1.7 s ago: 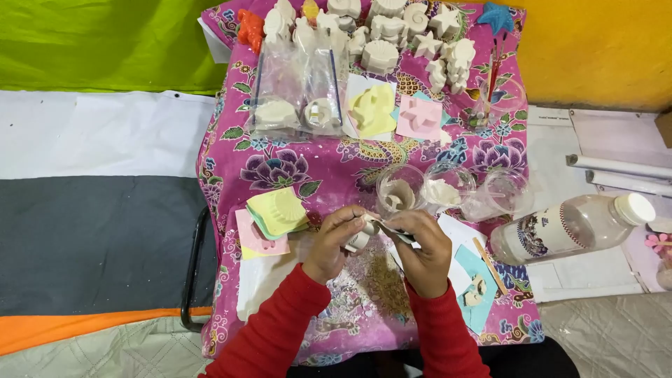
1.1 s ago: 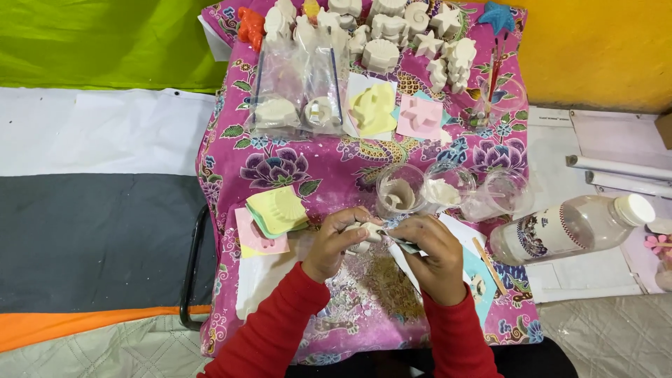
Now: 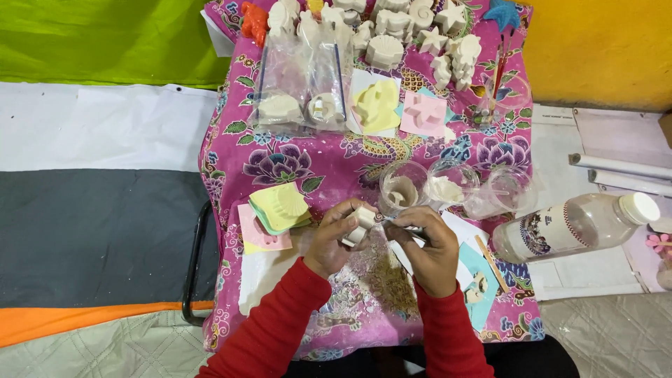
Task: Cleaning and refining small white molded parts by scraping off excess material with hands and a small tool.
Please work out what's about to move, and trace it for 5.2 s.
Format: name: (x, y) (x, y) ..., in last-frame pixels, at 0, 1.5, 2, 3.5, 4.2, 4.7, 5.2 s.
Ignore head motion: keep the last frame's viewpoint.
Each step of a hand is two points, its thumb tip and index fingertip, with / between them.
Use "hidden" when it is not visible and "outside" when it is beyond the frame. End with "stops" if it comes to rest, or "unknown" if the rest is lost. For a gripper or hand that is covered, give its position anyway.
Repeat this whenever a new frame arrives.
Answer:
folded grey sandpaper: (407, 230) (395, 226) (387, 227) (391, 218) (371, 233) (391, 225) (389, 220)
left hand: (357, 219)/(373, 211) (356, 206)/(368, 206) (355, 206)/(367, 205) (346, 194)/(360, 206) (344, 197)/(367, 201) stops
right hand: (389, 229)/(394, 225) (382, 221)/(384, 218) (378, 221)/(379, 219) (386, 215)/(384, 210) (364, 230)/(363, 230) (381, 219)/(382, 221) (379, 215)/(382, 218)

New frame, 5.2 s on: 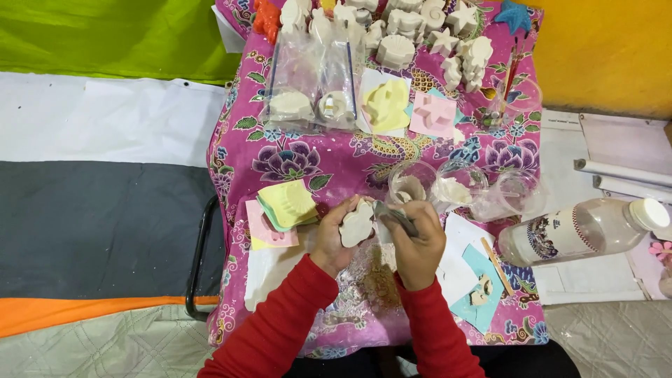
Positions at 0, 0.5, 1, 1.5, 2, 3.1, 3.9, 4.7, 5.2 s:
folded grey sandpaper: (395, 216) (384, 238) (364, 227) (362, 243) (367, 226) (367, 236) (363, 243) (372, 215) (371, 214)
right hand: (385, 212)/(388, 214) (373, 236)/(379, 238) (356, 222)/(356, 219) (354, 241)/(352, 233) (359, 222)/(362, 221) (360, 232)/(361, 232) (355, 238)/(355, 236) (368, 220)/(398, 205) (361, 224)/(376, 209)

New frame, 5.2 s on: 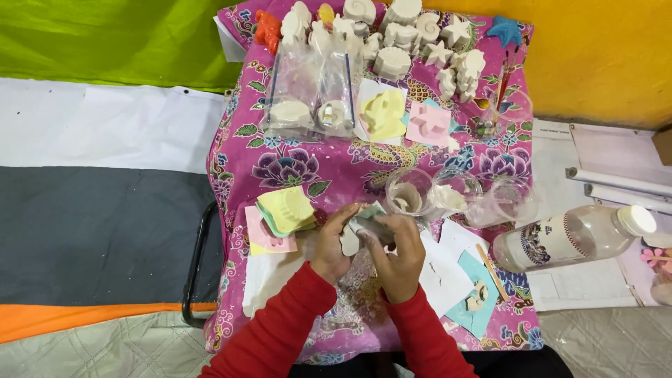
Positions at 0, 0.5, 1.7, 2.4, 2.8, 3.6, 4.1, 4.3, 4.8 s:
white plaster figurine: (352, 235) (350, 233) (350, 218) (346, 218) (341, 228) (354, 221) (360, 219) (365, 222) (369, 230)
folded grey sandpaper: (370, 219) (364, 223) (336, 240) (347, 240) (355, 216) (408, 230) (402, 231) (406, 229) (410, 230)
left hand: (351, 204)/(362, 206) (350, 203)/(359, 204) (340, 203)/(351, 205) (335, 201)/(350, 199) (335, 206)/(346, 199) (348, 204)/(358, 199) (365, 228)/(369, 208) (367, 235)/(377, 216) (368, 240)/(377, 226)
right hand: (360, 229)/(374, 215) (360, 228)/(374, 215) (344, 262)/(334, 247) (354, 264)/(344, 245) (356, 239)/(351, 220) (416, 248)/(416, 224) (405, 242)/(417, 214) (409, 235)/(426, 212) (419, 230)/(411, 242)

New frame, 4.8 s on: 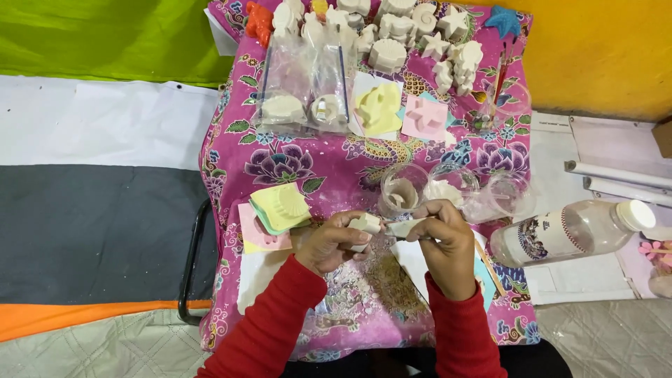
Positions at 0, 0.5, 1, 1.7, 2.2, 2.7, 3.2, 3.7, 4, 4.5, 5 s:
folded grey sandpaper: (405, 227) (414, 210) (382, 228) (385, 232) (376, 229) (377, 222) (401, 227) (412, 220) (394, 204) (405, 214) (414, 216)
left hand: (363, 237)/(372, 222) (372, 232)/(380, 213) (358, 205)/(378, 203) (362, 208)/(370, 211) (353, 205)/(367, 210) (358, 201)/(368, 201) (356, 200)/(363, 201) (373, 234)/(370, 210) (380, 235)/(374, 208) (380, 238)/(371, 214) (365, 235)/(367, 213)
right hand: (415, 226)/(407, 239) (401, 216)/(435, 194) (391, 223)/(384, 219) (396, 229)/(387, 232) (390, 230)/(383, 227) (395, 226)/(385, 220) (404, 238)/(408, 223) (412, 232)/(408, 221) (394, 219)/(382, 210) (406, 229)/(391, 218) (409, 240)/(404, 221)

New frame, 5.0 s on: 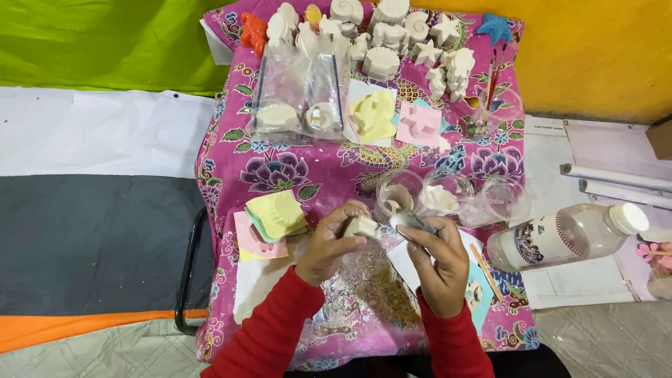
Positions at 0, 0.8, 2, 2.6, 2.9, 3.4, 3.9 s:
white plaster figurine: (362, 228) (356, 214) (368, 224) (373, 226) (378, 231) (372, 228) (363, 219)
folded grey sandpaper: (411, 223) (389, 232) (390, 230) (401, 215) (399, 207) (393, 214) (391, 218)
left hand: (362, 243)/(364, 221) (339, 205)/(365, 191) (375, 237)/(369, 209) (380, 240)/(372, 214) (389, 243)/(378, 220) (378, 241)/(372, 216) (368, 237)/(364, 208)
right hand: (407, 247)/(401, 229) (382, 250)/(380, 231) (384, 255)/(382, 227) (410, 234)/(394, 220) (403, 223)/(394, 210) (398, 231)/(386, 228) (390, 240)/(387, 216)

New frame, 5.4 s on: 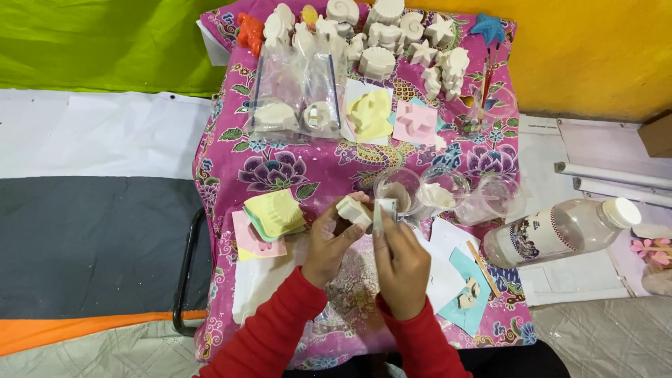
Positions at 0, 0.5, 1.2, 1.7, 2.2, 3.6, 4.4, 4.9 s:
white plaster figurine: (354, 212) (354, 214) (354, 220) (355, 228) (357, 224) (357, 226) (355, 222) (358, 227)
folded grey sandpaper: (385, 213) (384, 213) (394, 207) (381, 217) (390, 220) (391, 215) (400, 231) (406, 217)
left hand: (365, 230)/(361, 197) (367, 233)/(361, 197) (372, 229)/(357, 209) (370, 249)/(355, 220) (370, 246)/(357, 216) (378, 243)/(360, 218) (368, 240)/(355, 213) (371, 247)/(355, 220)
right hand: (376, 229)/(377, 208) (374, 230)/(379, 209) (393, 222)/(383, 212) (381, 235)/(380, 216) (386, 234)/(397, 203) (387, 217)/(395, 184) (395, 243)/(416, 212) (398, 226)/(409, 204)

